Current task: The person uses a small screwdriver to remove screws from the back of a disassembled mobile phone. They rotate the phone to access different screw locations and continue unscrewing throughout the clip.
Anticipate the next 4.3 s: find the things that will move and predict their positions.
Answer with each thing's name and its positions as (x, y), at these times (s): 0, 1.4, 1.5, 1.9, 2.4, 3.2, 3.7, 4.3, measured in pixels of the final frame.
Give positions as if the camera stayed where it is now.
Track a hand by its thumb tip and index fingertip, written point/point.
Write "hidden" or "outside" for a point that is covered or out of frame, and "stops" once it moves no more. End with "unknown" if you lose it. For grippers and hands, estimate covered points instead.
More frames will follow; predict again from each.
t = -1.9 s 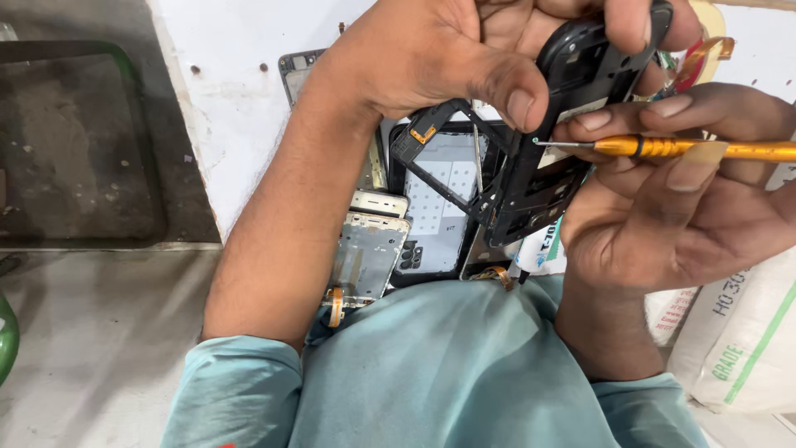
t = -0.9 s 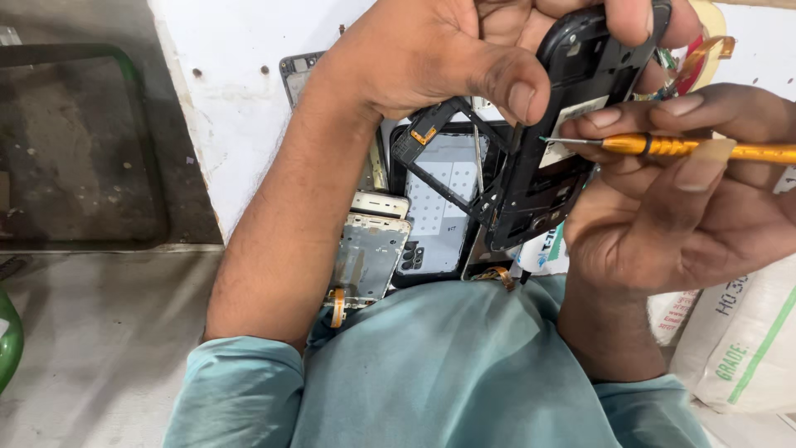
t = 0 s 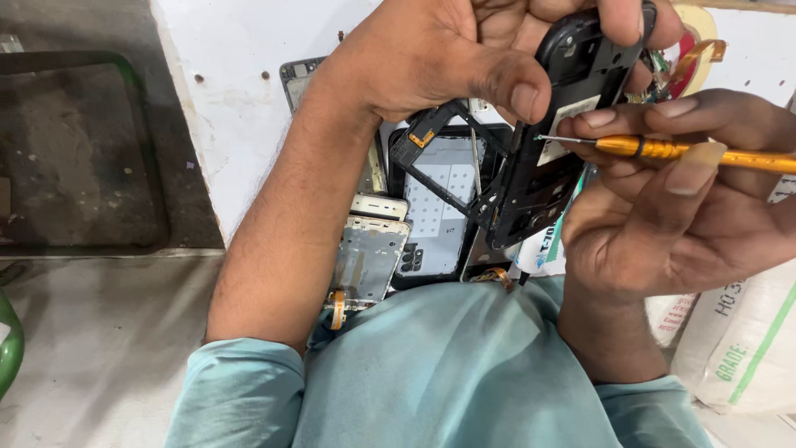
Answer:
small orange screwdriver: (692, 153) (700, 178) (727, 175) (769, 147) outside outside (721, 145) (678, 122)
left hand: (550, 111)/(604, 35) (557, 107)/(614, 38) (553, 102)/(612, 35) (553, 100)/(597, 40) (563, 88)/(554, 65) (557, 100)/(594, 45) (554, 102)/(597, 41) (553, 98)/(603, 37)
right hand: (700, 165)/(734, 155) (700, 188)/(715, 143) (730, 189)/(729, 137) (759, 156)/(788, 114) outside outside (746, 147)/outside (681, 118)/outside

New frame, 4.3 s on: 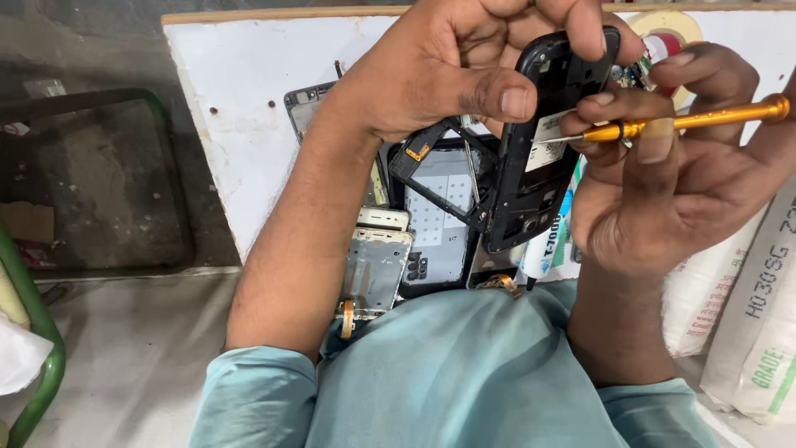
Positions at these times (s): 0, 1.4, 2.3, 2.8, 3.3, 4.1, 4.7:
small orange screwdriver: (662, 126) (654, 121) (653, 118) (658, 120) (667, 127) (660, 117) (641, 99)
right hand: (661, 123)/(784, 63) (643, 119)/(777, 61) (650, 110)/(792, 37) (648, 117)/(767, 66) (658, 119)/(747, 90) (655, 112)/(688, 93) (656, 112)/(691, 95)

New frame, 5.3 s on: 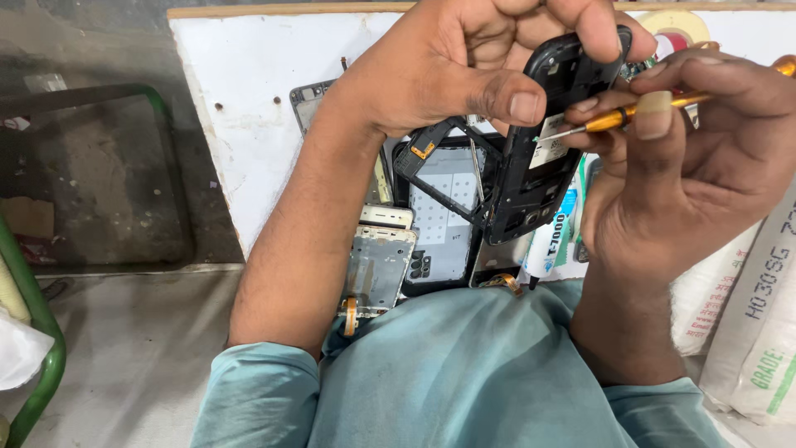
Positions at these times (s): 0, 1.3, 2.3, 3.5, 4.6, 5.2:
left hand: (539, 115)/(583, 54) (536, 111)/(588, 52) (544, 104)/(586, 52) (528, 104)/(579, 52) stops
right hand: (656, 117)/(695, 100) (641, 107)/(687, 91) (633, 106)/(688, 90) (645, 121)/(705, 106) (642, 112)/(697, 101) (644, 111)/(700, 100)

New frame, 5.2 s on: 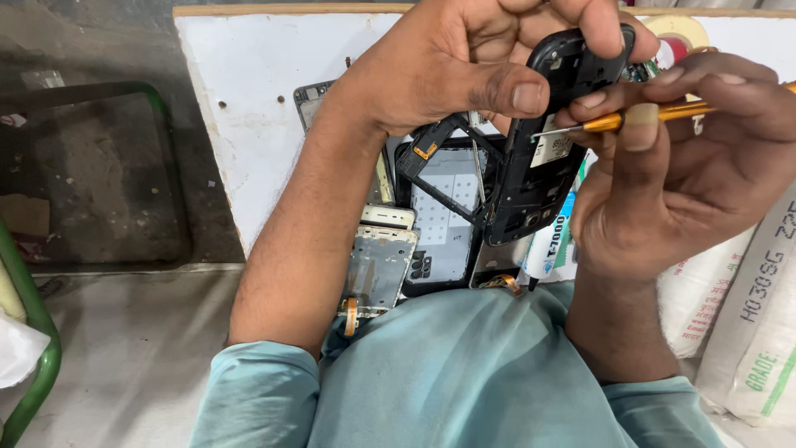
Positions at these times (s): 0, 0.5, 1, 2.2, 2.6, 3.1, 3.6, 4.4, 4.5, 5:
small orange screwdriver: (669, 112) (669, 115) (669, 130) (683, 145) (682, 144) (680, 144) (680, 145) (682, 131) stops
right hand: (647, 114)/(703, 104) (649, 117)/(702, 107) (639, 124)/(688, 119) (552, 134)/(592, 129) (530, 145)/(589, 127) (540, 143)/(587, 129) (544, 137)/(588, 132) (548, 134)/(596, 128) (550, 131)/(595, 128) (549, 131)/(601, 117)

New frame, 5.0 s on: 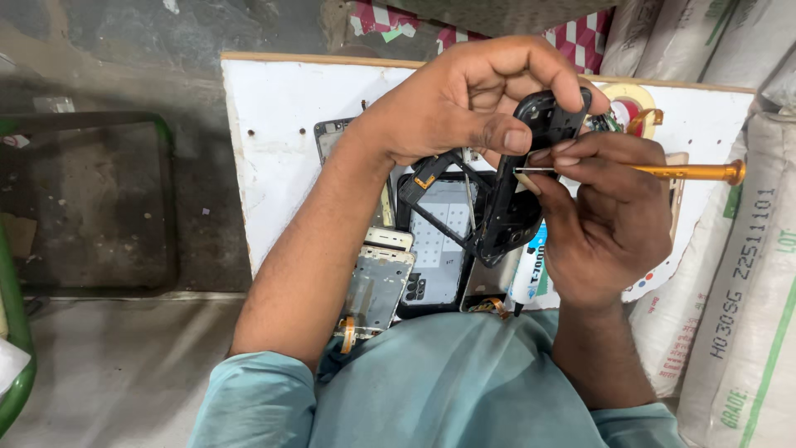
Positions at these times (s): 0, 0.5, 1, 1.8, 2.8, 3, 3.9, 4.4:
black phone with white label: (525, 175) (524, 177) (516, 169) (519, 195) (519, 198) (520, 199) (527, 196) (537, 196)
small orange screwdriver: (636, 172) (631, 169) (606, 145) (615, 163) (615, 193) (617, 196) (647, 210) (676, 234)
left hand: (525, 146)/(556, 108) (525, 143)/(553, 107) (511, 126)/(546, 85) (512, 149)/(553, 109) (525, 154)/(556, 113) (522, 153)/(560, 110) (516, 151)/(551, 114) (508, 132)/(552, 105)
right hand: (530, 173)/(572, 163) (540, 172)/(570, 168) (513, 170)/(545, 144) (533, 174)/(554, 163) (527, 185)/(536, 182) (534, 188)/(541, 184) (584, 194)/(585, 173) (603, 207)/(627, 184)

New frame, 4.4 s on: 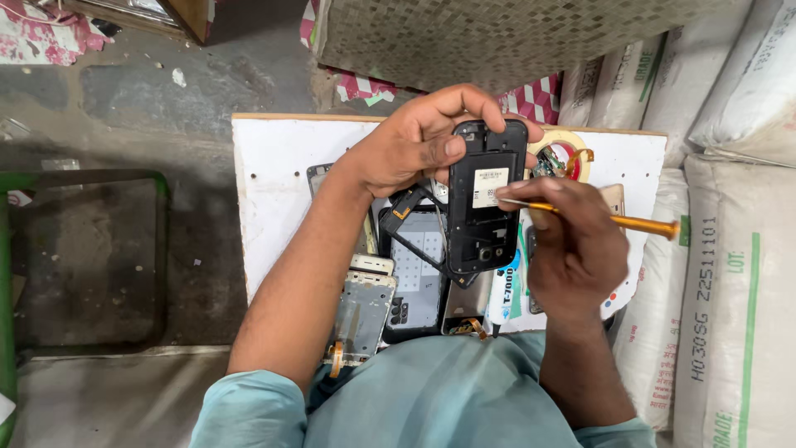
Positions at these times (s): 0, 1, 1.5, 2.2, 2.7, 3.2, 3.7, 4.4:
black phone with white label: (486, 197) (462, 156) (450, 156) (449, 158) (449, 162) stops
small orange screwdriver: (590, 217) (580, 207) (546, 186) (552, 169) (547, 133) (532, 132) (528, 135) (524, 138)
left hand: (456, 145)/(492, 130) (451, 72)/(486, 87) (455, 66)/(481, 91) (457, 67)/(483, 92) (461, 73)/(486, 97) (462, 78)/(484, 99) (461, 80)/(485, 101) (461, 83)/(485, 106)
right hand: (538, 203)/(547, 180) (548, 197)/(553, 189) (516, 176)/(521, 172) (533, 176)/(586, 134) (522, 138)/(604, 99) (505, 141)/(589, 98) (501, 141)/(581, 102) (493, 151)/(570, 108)

